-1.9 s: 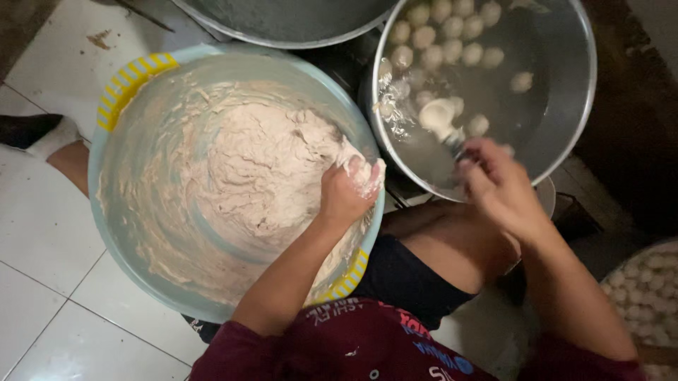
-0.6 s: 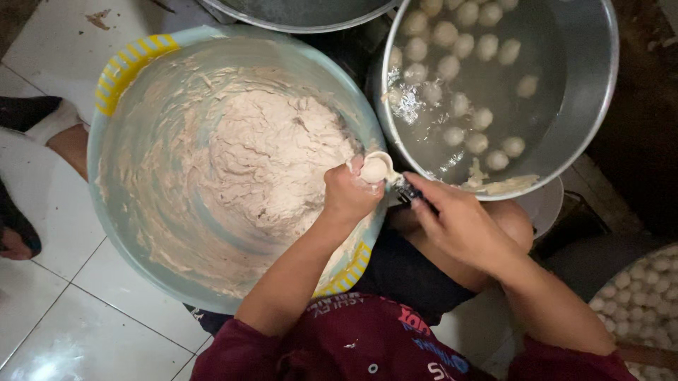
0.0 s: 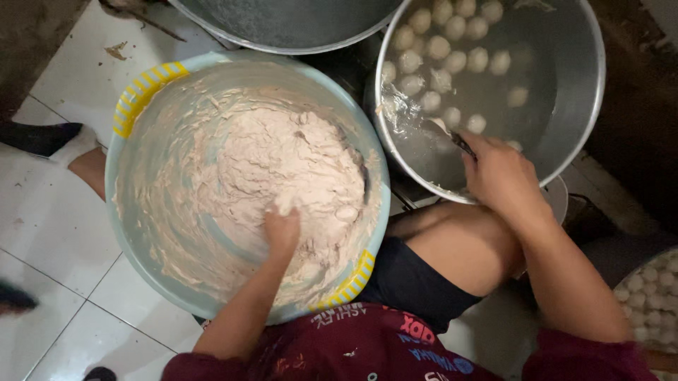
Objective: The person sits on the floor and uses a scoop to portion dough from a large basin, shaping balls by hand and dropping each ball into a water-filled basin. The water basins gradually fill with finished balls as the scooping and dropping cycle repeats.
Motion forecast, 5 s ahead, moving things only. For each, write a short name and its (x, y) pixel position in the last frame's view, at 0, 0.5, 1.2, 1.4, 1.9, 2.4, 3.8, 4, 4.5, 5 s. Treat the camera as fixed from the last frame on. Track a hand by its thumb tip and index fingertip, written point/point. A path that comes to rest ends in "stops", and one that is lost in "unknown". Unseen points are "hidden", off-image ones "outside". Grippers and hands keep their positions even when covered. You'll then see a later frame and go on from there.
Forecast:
white scoop with black handle: (450, 134) (407, 182) (443, 147) (442, 149) (397, 191) (442, 129) (438, 120) (437, 134) (402, 172) (406, 165)
mass of pale dough: (291, 178) (273, 167) (281, 170) (277, 168) (277, 172) (276, 174) (273, 171) (269, 166) (271, 170) (268, 165)
left hand: (297, 201)/(280, 194) (377, 173)/(364, 173) (365, 174)/(346, 174) (371, 171)/(356, 179) (368, 189)/(356, 178) (371, 169)/(364, 172) (363, 176)/(360, 167) (375, 162)/(360, 165) (366, 172)/(352, 168) (370, 166)/(355, 170)
right hand: (463, 157)/(463, 130) (429, 203)/(425, 181) (457, 170)/(453, 135) (454, 176)/(451, 150) (422, 210)/(403, 187) (452, 148)/(456, 125) (448, 139)/(453, 116) (450, 162)/(447, 148) (428, 194)/(411, 170) (429, 187)/(420, 159)

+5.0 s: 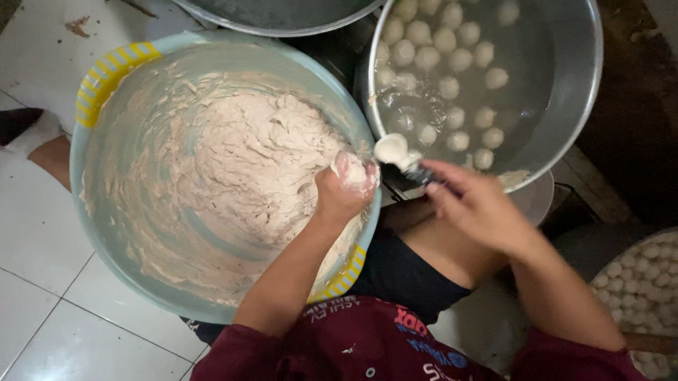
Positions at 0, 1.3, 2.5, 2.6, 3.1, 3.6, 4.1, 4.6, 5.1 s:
white scoop with black handle: (411, 166) (436, 138) (390, 178) (388, 188) (445, 138) (380, 184) (425, 133) (434, 140) (386, 182)
left hand: (371, 165)/(357, 169) (366, 164)/(354, 164) (379, 174)/(365, 167) (376, 176)/(374, 165) (361, 175)/(353, 170) (372, 172)/(367, 156) (329, 147)/(308, 131) (365, 164)/(351, 167) (364, 168)/(351, 164)
right hand: (436, 189)/(426, 160) (448, 169)/(442, 149) (412, 202)/(400, 170) (410, 208)/(394, 178) (458, 162)/(455, 128) (402, 204)/(388, 178) (439, 161)/(430, 135) (444, 168)/(438, 148) (413, 205)/(397, 178)

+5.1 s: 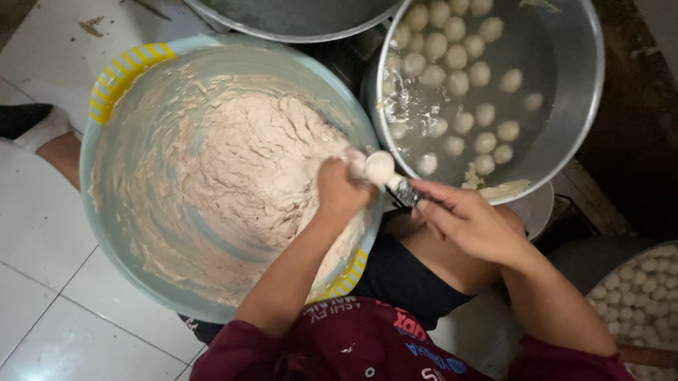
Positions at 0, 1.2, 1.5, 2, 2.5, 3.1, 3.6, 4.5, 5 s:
white scoop with black handle: (397, 184) (442, 147) (408, 179) (401, 178) (448, 117) (425, 172) (391, 189) (391, 192) (444, 146)
mass of pale dough: (268, 164) (272, 167) (267, 164) (277, 169) (286, 171) (270, 172) (275, 159) stops
left hand: (375, 170)/(362, 166) (366, 179)/(363, 175) (378, 175)/(364, 173) (318, 136)/(312, 130) (260, 226)/(254, 213) (367, 177)/(356, 172) (375, 177)/(365, 173) (382, 185)/(378, 170) (364, 169)/(354, 169)
right hand: (423, 207)/(408, 180) (458, 172)/(455, 138) (428, 206)/(422, 173) (423, 202)/(408, 172) (458, 142)/(461, 108) (436, 198)/(433, 176) (413, 214)/(398, 184) (413, 214)/(400, 185) (456, 170)/(453, 141)

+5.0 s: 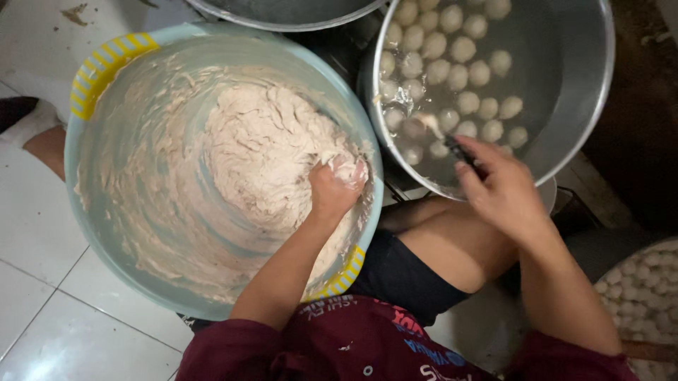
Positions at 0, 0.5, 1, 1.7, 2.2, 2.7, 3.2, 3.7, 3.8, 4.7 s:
white scoop with black handle: (447, 141) (385, 188) (434, 127) (392, 193) (444, 147) (392, 199) (440, 140) (388, 186) (389, 184) (412, 171)
left hand: (363, 165)/(352, 164) (377, 175)/(367, 168) (339, 164)/(317, 161) (382, 179)/(371, 170) (364, 172)/(354, 169) (380, 184)/(373, 174) (359, 168)/(347, 166) (381, 175)/(372, 169) (379, 176)/(366, 172) (367, 170)/(355, 166)
right hand: (460, 167)/(457, 136) (406, 213)/(394, 185) (444, 157)/(443, 125) (415, 216)/(408, 187) (454, 172)/(452, 141) (412, 219)/(398, 185) (455, 163)/(451, 128) (408, 213)/(398, 177) (412, 209)/(397, 180) (434, 192)/(425, 169)

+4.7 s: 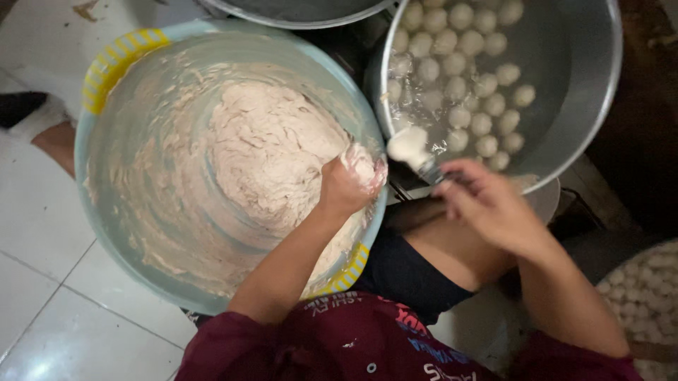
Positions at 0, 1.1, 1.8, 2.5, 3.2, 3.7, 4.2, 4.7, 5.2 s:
white scoop with black handle: (426, 166) (409, 177) (457, 143) (411, 181) (465, 121) (399, 190) (449, 148) (402, 190) (447, 151)
mass of pale dough: (278, 156) (280, 153) (278, 155) (290, 168) (274, 160) stops
left hand: (381, 165)/(369, 161) (391, 172)/(379, 166) (374, 169)/(367, 174) (304, 159)/(274, 160) (380, 166)/(367, 163) (380, 174)/(370, 167) (371, 163)/(362, 170) (379, 174)/(366, 169) (367, 164)/(359, 168)
right hand: (448, 187)/(440, 164) (427, 207)/(419, 171) (466, 168)/(463, 138) (436, 201)/(417, 176) (470, 160)/(469, 141) (422, 213)/(408, 183) (455, 179)/(459, 147) (428, 214)/(411, 186) (458, 181)/(455, 149)

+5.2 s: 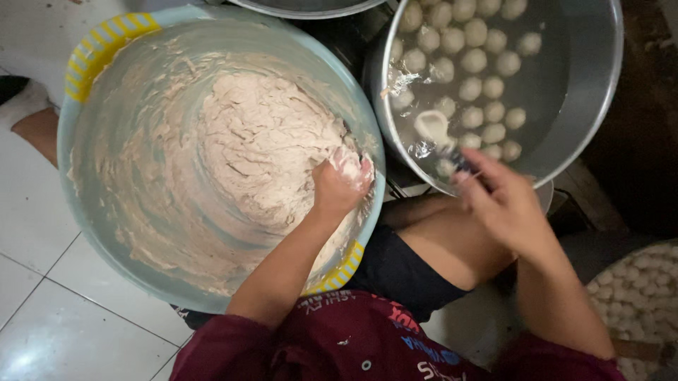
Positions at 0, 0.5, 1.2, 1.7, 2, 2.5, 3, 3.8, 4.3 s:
white scoop with black handle: (448, 149) (390, 184) (444, 110) (396, 185) (435, 155) (406, 174) (437, 156) (395, 184) (456, 106)
mass of pale dough: (270, 150) (267, 146) (269, 148) (267, 153) (269, 153) (269, 150) (268, 152) (270, 150) (284, 167)
left hand: (366, 160)/(357, 164) (369, 172)/(355, 164) (371, 167)/(367, 158) (383, 172)/(377, 162) (361, 157)/(351, 159) (388, 171)/(376, 165) (360, 163)/(346, 164) (372, 172)/(368, 162) (303, 76)/(264, 68)
right hand: (459, 180)/(457, 148) (413, 206)/(396, 183) (455, 137)/(461, 108) (418, 207)/(410, 176) (451, 187)/(447, 149) (427, 205)/(422, 172) (453, 188)/(443, 155) (418, 209)/(403, 181) (462, 129)/(468, 97)

